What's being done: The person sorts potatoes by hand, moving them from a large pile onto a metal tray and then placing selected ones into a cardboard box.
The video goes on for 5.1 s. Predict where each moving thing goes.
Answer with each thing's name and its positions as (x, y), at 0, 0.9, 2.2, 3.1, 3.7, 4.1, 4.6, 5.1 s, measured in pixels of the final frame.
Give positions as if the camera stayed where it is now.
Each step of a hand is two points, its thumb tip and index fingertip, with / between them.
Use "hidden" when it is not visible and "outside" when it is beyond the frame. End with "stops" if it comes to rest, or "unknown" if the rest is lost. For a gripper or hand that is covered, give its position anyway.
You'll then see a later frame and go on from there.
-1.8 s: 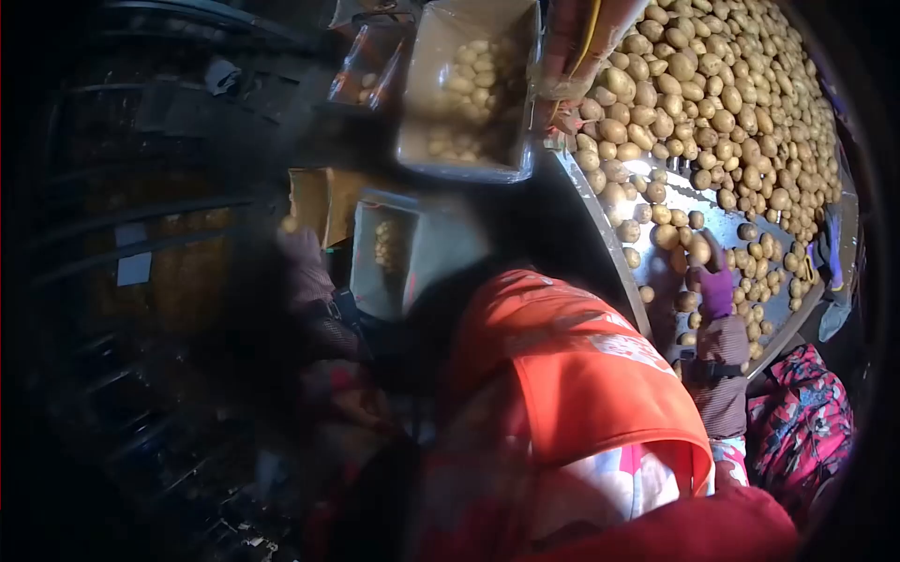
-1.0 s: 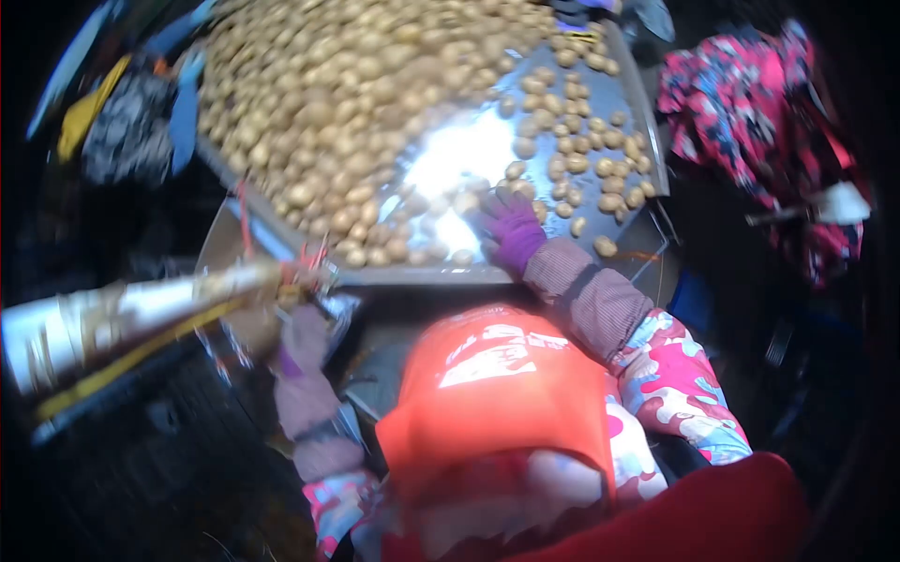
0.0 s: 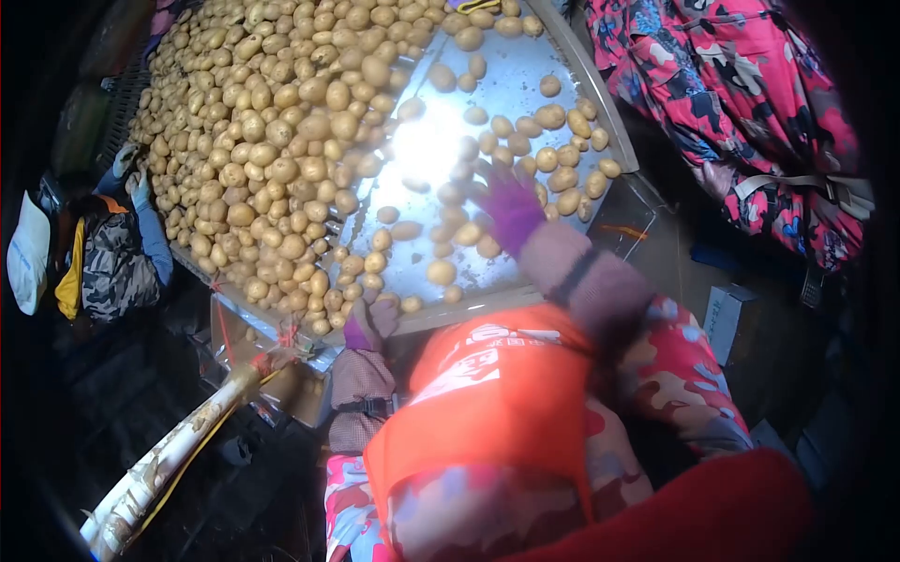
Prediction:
round yellow potato: (442, 271) (442, 271) (348, 325) (378, 270) hidden hidden hidden hidden
left hand: (355, 295)/(375, 290) (356, 299)/(373, 291) (324, 322)/(335, 305) (343, 284)/(362, 258) (358, 309)/(324, 302) (346, 267)/(318, 249) (349, 308)/(319, 300) (343, 292)/(314, 278)
right hand: (480, 210)/(468, 180) (539, 231)/(530, 207) (522, 174)/(512, 142) (482, 212)/(468, 192) (429, 281)/(412, 279) (391, 299)/(380, 297) (380, 187)/(366, 167) (383, 260)/(372, 244)

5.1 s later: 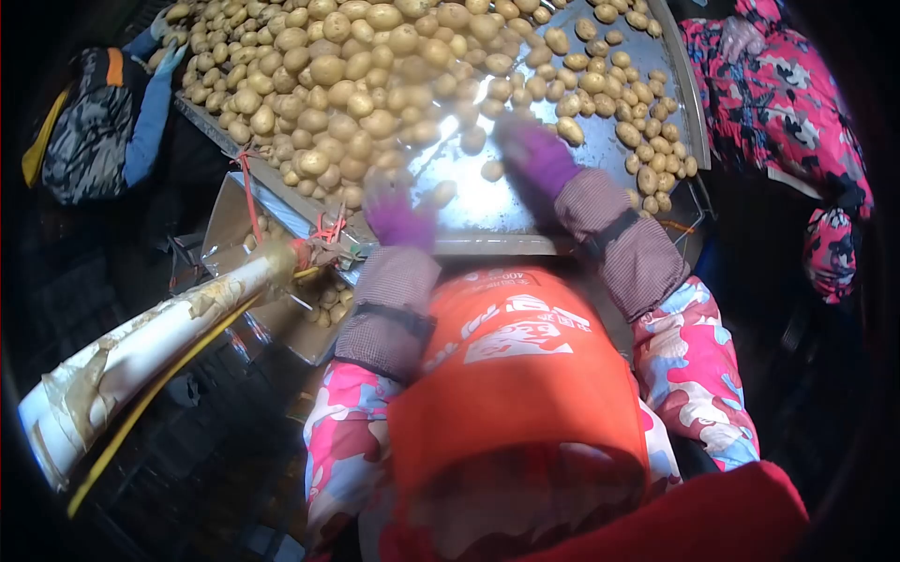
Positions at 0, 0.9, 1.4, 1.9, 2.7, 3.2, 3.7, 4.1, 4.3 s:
left hand: (433, 189)/(403, 164) (427, 195)/(399, 168) (423, 203)/(398, 178) (422, 207)/(390, 182) (427, 210)/(394, 176) (430, 207)/(404, 177) stops
right hand: (509, 162)/(498, 142) (503, 175)/(492, 171) (592, 234)/(572, 218) (416, 209)/(400, 204) (410, 194)/(405, 190) (450, 196)/(432, 179) (449, 135)/(442, 122) (485, 89)/(488, 81) (517, 106)/(509, 99)

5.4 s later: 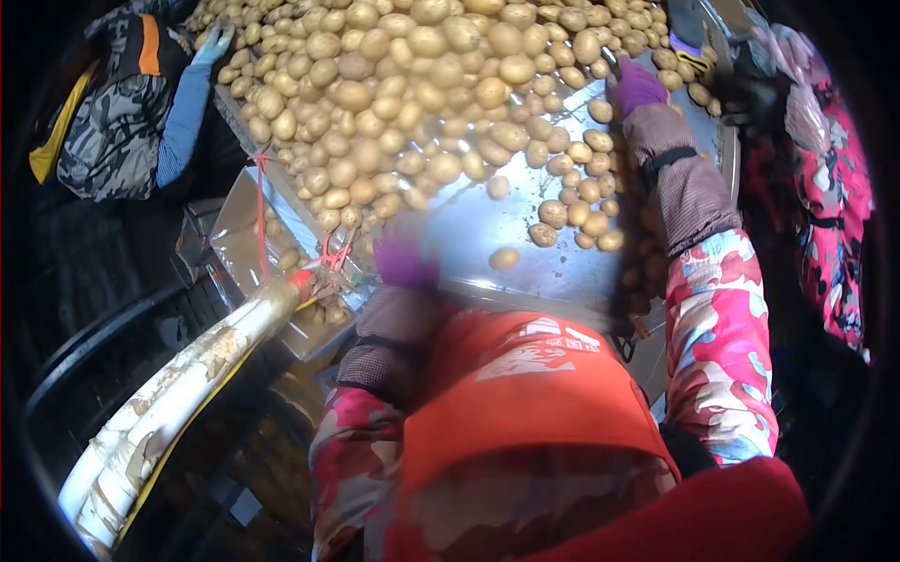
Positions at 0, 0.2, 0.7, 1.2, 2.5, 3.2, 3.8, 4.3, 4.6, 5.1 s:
left hand: (428, 240)/(415, 213) (427, 240)/(418, 213) (532, 175)/(520, 137) (489, 157)/(475, 125) (488, 139)/(477, 121) (547, 167)/(554, 146) (548, 180)/(552, 159) (517, 214)/(525, 196) (382, 331)/(393, 321) (355, 407)/(361, 397)
right hand: (611, 76)/(620, 63) (599, 86)/(608, 67) (583, 200)/(584, 180) (608, 257)/(615, 230) (603, 251)/(614, 226) (603, 255)/(615, 226) (601, 254)/(614, 226) (567, 220)/(568, 208) (554, 193)/(548, 181) (533, 194)/(530, 167)

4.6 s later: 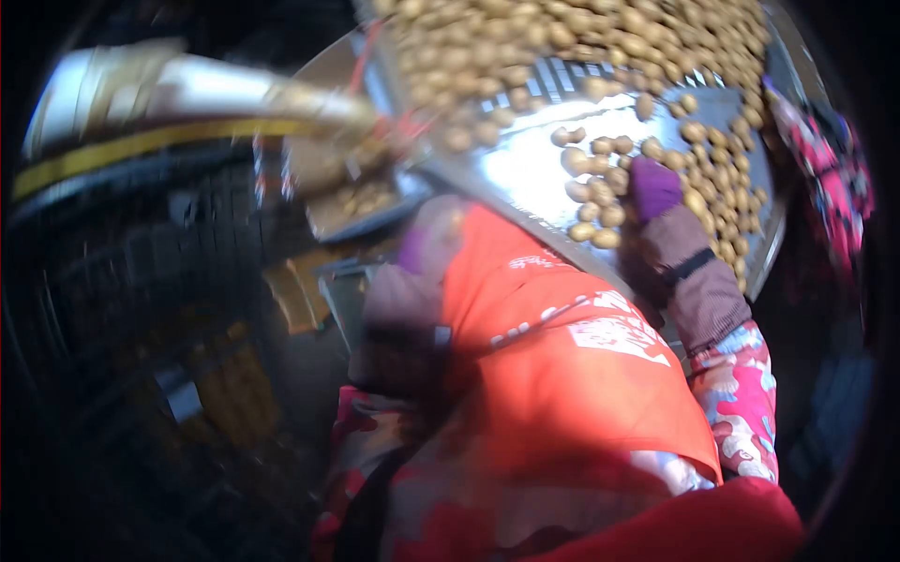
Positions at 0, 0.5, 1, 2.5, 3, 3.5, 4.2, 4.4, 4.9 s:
small yellow potato: hidden hidden hidden hidden hidden (637, 247) (637, 247) (637, 247) (609, 237)
left hand: (428, 215)/(445, 208) (346, 305)/(356, 299) (288, 175)/(291, 176) (561, 192)/(559, 187) (641, 185)/(637, 176) (623, 216)/(621, 214) (555, 187)/(563, 185) (554, 184)/(563, 184) (624, 239)/(635, 219)
right hand: (630, 168)/(626, 158) (620, 151)/(624, 130) (551, 231)/(547, 196) (725, 250)/(737, 230) (723, 223)/(723, 209) (713, 212)/(712, 204) (676, 235)/(681, 223) (669, 230)/(677, 221) (661, 237)/(657, 226)

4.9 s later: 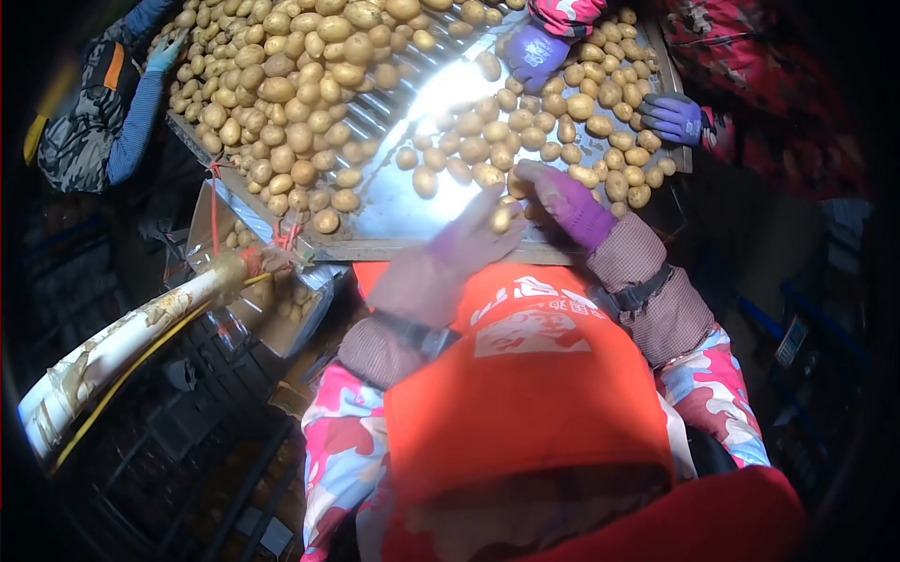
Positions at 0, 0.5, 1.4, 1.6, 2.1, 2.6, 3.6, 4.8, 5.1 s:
small yellow potato: (502, 219) (485, 227) (439, 243) (430, 238) (384, 241) (343, 325) hidden hidden hidden
left hand: (500, 223)/(502, 195) (497, 216)/(501, 185) (453, 248)/(446, 195) (439, 245)/(424, 194) (355, 239)/(356, 210) (325, 310)/(332, 316) (408, 204)/(422, 210) (410, 204)/(419, 204) (406, 206)/(417, 204)
right hand: (536, 195)/(529, 185) (567, 163)/(564, 160) (545, 159)/(537, 144) (539, 137)/(538, 102) (528, 162)/(521, 129) (527, 156)/(523, 127) (623, 148)/(624, 125) (529, 163)/(521, 133) (498, 103)/(494, 83)

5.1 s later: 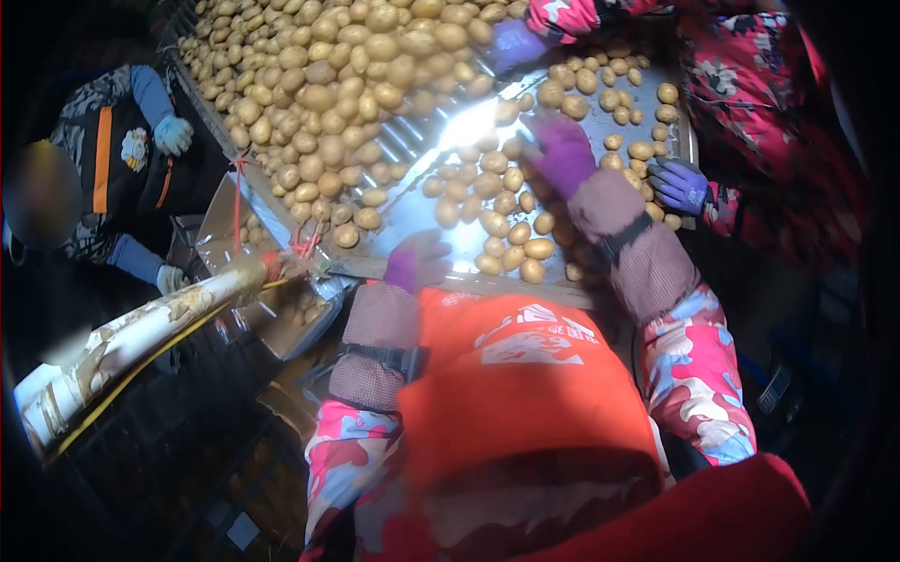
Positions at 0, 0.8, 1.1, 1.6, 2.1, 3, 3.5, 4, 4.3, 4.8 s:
oval yellow potato: hidden hidden hidden hidden hidden hidden (451, 48) (315, 296) hidden hidden
large yellow potato: hidden hidden hidden hidden hidden hidden hidden (468, 214) (468, 214) (452, 204)
left hand: (427, 235)/(436, 233) (412, 167)/(397, 151) (368, 112)/(345, 96) (414, 167)/(393, 143) (351, 261)/(373, 252) (481, 155)/(478, 128) (465, 93)/(444, 69) (295, 272)/(312, 263) (353, 279)/(353, 268) (469, 213)/(462, 183)
right hand: (529, 151)/(528, 129) (561, 247)/(565, 214) (561, 247)/(565, 215) (563, 248)/(567, 213) (559, 249)/(565, 215) (571, 259)/(571, 229) stops

